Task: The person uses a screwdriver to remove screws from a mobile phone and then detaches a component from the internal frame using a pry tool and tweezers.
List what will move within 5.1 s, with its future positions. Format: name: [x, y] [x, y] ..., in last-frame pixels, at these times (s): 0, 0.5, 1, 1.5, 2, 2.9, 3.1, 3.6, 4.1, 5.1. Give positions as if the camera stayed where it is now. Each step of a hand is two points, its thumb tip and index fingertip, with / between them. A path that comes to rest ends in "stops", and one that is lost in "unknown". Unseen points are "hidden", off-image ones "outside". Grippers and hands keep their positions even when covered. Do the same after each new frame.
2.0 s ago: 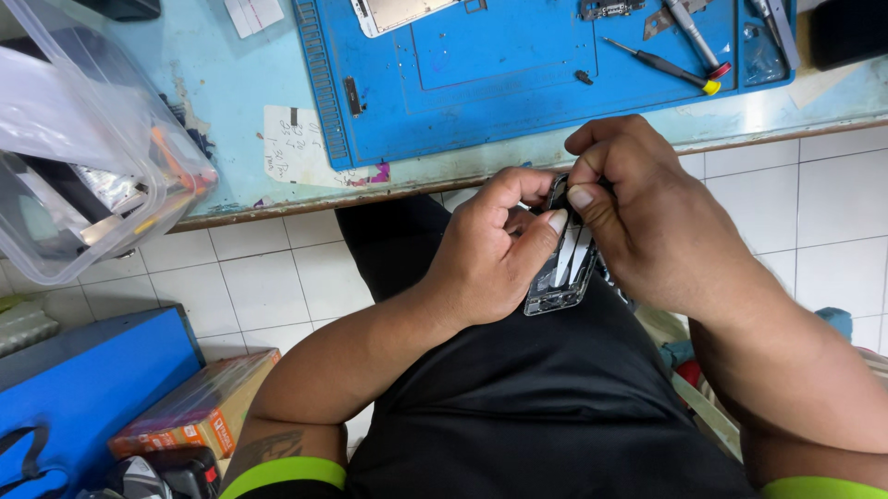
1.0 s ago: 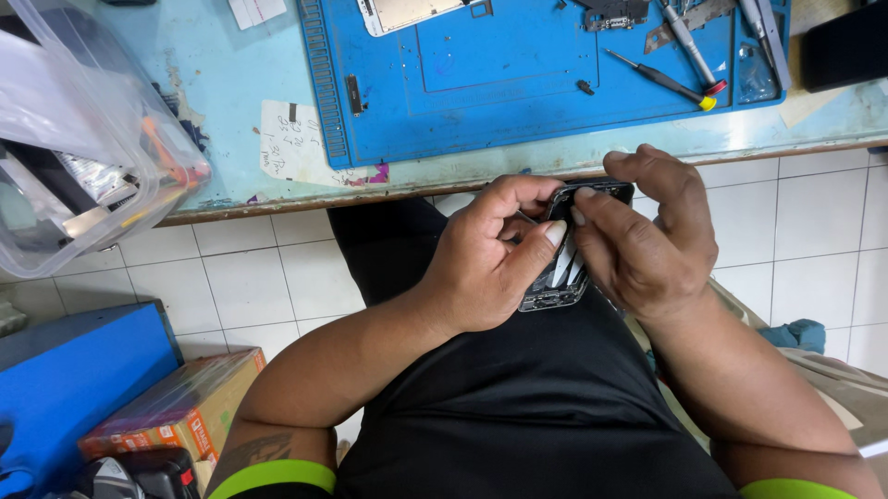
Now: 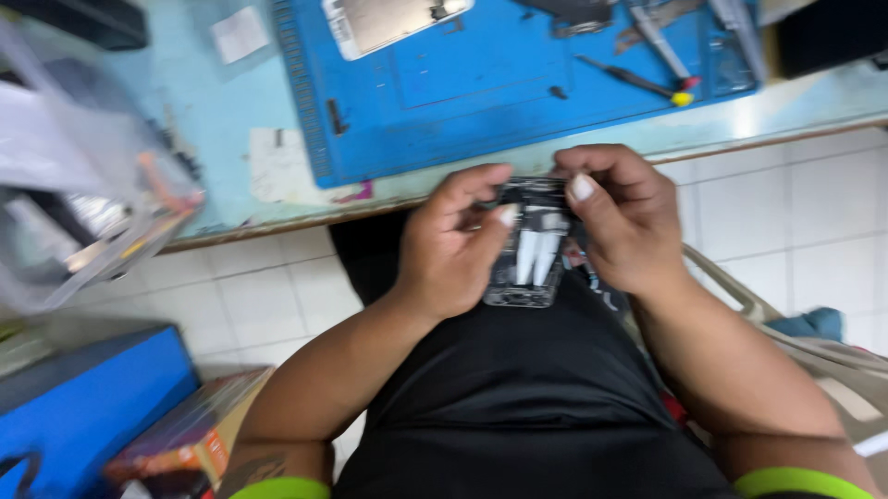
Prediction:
opened phone housing: [531, 243] [489, 242] [493, 246] [495, 254] [503, 256] [502, 265] stops
curved metal tweezers: [745, 35] [745, 35] [708, 34] [674, 33] [586, 297] [527, 222] [544, 204] [536, 196] [529, 202] [515, 201]
left hand: [511, 215]/[506, 175] [460, 214]/[451, 179] [465, 215]/[457, 177] [462, 217]/[460, 180] [472, 221]/[469, 185] [473, 236]/[471, 204] [477, 237]/[474, 205] [479, 240]/[477, 210] [477, 240]/[474, 208] [483, 243]/[481, 213]
right hand: [569, 182]/[562, 163] [735, 48]/[734, 37] [749, 50]/[744, 28] [718, 74]/[724, 44] [641, 323]/[623, 269] [566, 221]/[572, 206] [581, 201]/[575, 198] [579, 190]/[568, 191] [585, 190]/[577, 185] [581, 181]/[578, 182]

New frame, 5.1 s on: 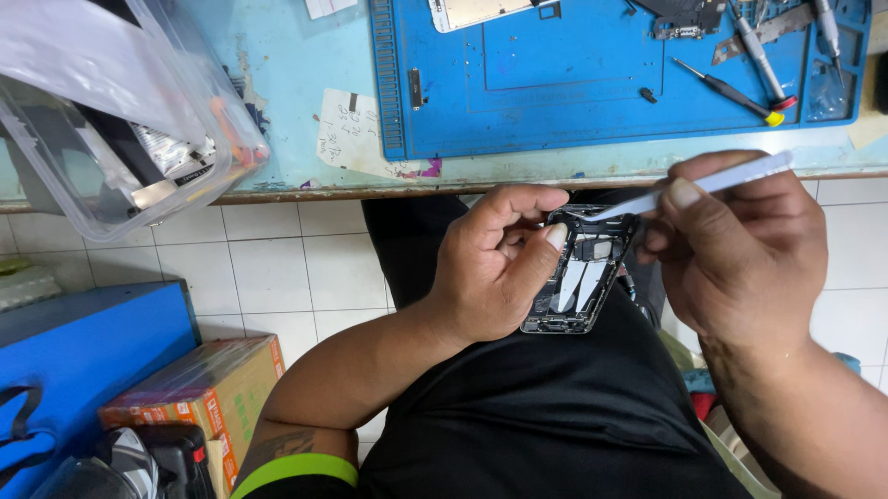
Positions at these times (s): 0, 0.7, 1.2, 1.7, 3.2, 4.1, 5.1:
curved metal tweezers: [687, 189] [708, 182] [687, 160] [680, 156] [691, 176] [692, 193] [695, 194]
right hand: [686, 187]/[681, 186] [689, 192]/[685, 178] [682, 155]/[671, 151] [677, 153]/[669, 142] [690, 172]/[688, 162] [689, 191]/[689, 181] [690, 189]/[697, 180]

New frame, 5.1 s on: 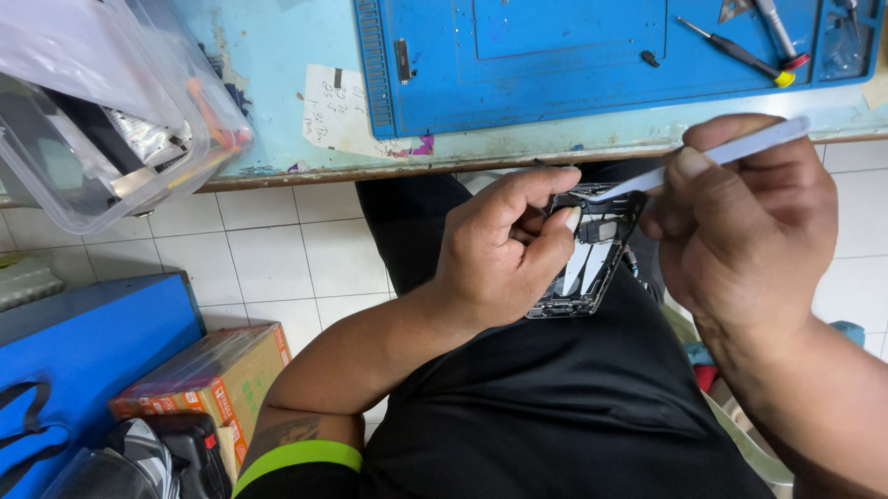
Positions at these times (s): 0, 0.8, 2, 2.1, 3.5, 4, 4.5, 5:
curved metal tweezers: [697, 162] [691, 159] [672, 237] [673, 232] [680, 195] [695, 223] [644, 242] [661, 254]
left hand: [572, 216]/[573, 179] [564, 208]/[567, 179] [561, 198]/[565, 177] [560, 198]/[565, 173] [565, 200]/[566, 174] [554, 203]/[561, 167] [553, 204]/[569, 171] [566, 207]/[577, 171]
right hand: [691, 157]/[699, 147] [689, 157]/[691, 149] [649, 224]/[679, 215] [651, 209]/[674, 202] [665, 190]/[684, 186] [664, 221]/[719, 205] [606, 233]/[634, 228] [619, 245]/[635, 224]

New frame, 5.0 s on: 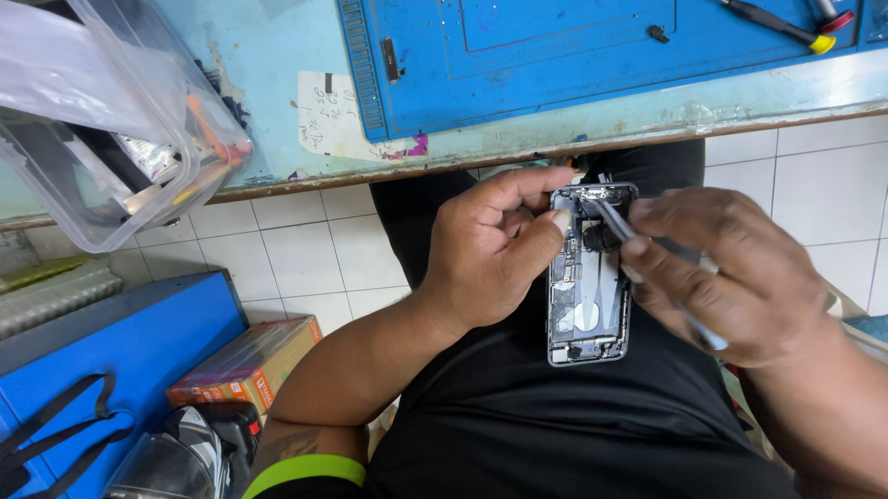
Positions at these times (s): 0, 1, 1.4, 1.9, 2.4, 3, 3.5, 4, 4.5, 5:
curved metal tweezers: [659, 277] [606, 234] [609, 239] [642, 269] [655, 276] [718, 244] [716, 238] [721, 233] [715, 211] [713, 193]
right hand: [614, 265]/[630, 244] [594, 254]/[611, 241] [604, 262]/[608, 242] [613, 257]/[630, 241] [619, 250]/[641, 237] [681, 235]/[699, 220] [683, 232]/[689, 223] [685, 231]/[693, 215] [681, 216]/[681, 200] [695, 193]/[682, 184]

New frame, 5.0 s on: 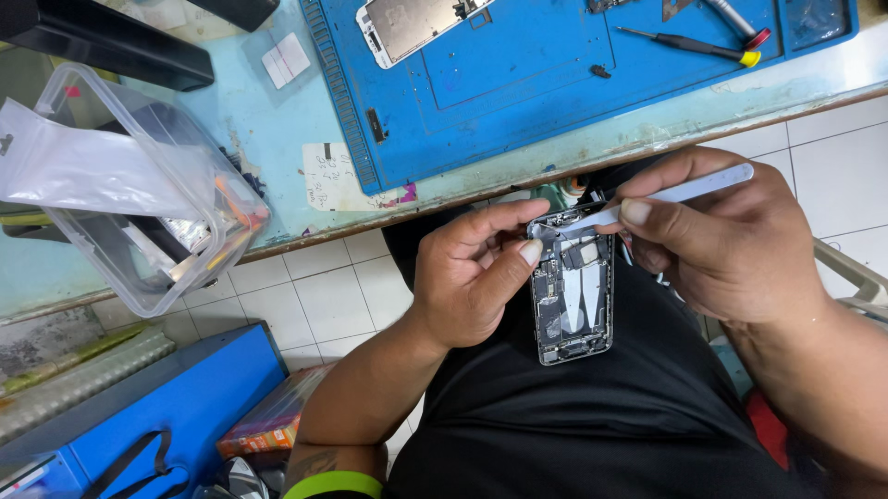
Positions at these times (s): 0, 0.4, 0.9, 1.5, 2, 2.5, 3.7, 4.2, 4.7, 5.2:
opened phone housing: [572, 284] [573, 285] [573, 286] [575, 284] [590, 295] [589, 291] stops
curved metal tweezers: [655, 202] [662, 215] [662, 206] [660, 206] [666, 184] [651, 151] [673, 192] [699, 216] [692, 222] [694, 227]
left hand: [532, 249]/[541, 209] [532, 251]/[541, 210] [532, 249]/[541, 209] [536, 246]/[545, 210] [548, 261]/[560, 216] [550, 255]/[564, 206] [549, 244]/[549, 225] [557, 244]/[552, 230] stops
right hand: [639, 205]/[629, 199] [641, 222]/[630, 209] [645, 206]/[634, 197] [641, 223]/[628, 203] [649, 206]/[620, 191] [639, 175]/[613, 166] [658, 219]/[646, 202] [669, 237]/[666, 217] [669, 238]/[672, 218] [663, 248]/[667, 223]

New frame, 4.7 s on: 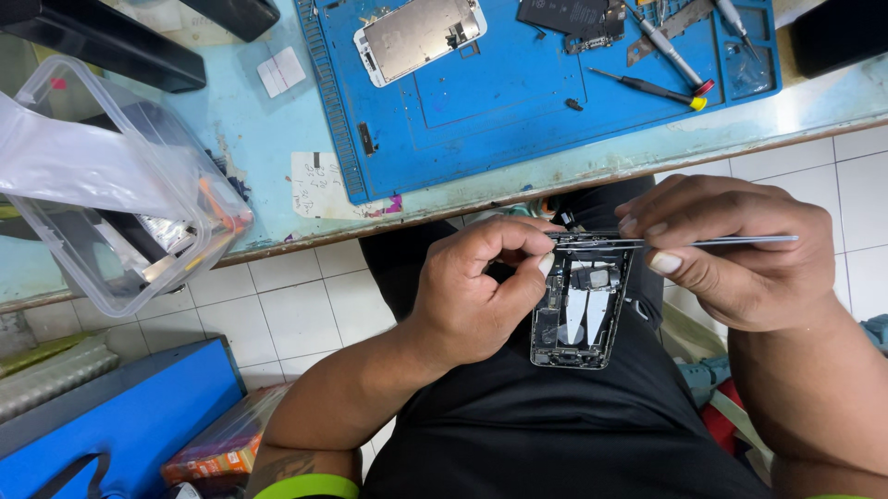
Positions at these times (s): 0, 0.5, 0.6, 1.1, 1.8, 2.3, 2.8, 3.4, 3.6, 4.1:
curved metal tweezers: [677, 243] [679, 248] [675, 251] [675, 242] [676, 226] [659, 202] [659, 199] [741, 212] [735, 310] [610, 314]
left hand: [546, 259]/[545, 245] [547, 261]/[542, 250] [547, 262]/[542, 252] [547, 261]/[542, 250] [547, 256]/[540, 237] [548, 257]/[538, 233] [552, 253]/[553, 233] [551, 255]/[548, 226] [550, 263]/[544, 232] [552, 279]/[548, 241]
right hand: [656, 257]/[659, 239] [650, 266]/[654, 243] [650, 268]/[655, 245] [654, 261]/[653, 242] [655, 237]/[657, 222] [650, 203]/[651, 201] [654, 199]/[649, 188] [709, 220]/[702, 199] [650, 276]/[652, 248] [568, 285]/[567, 249]

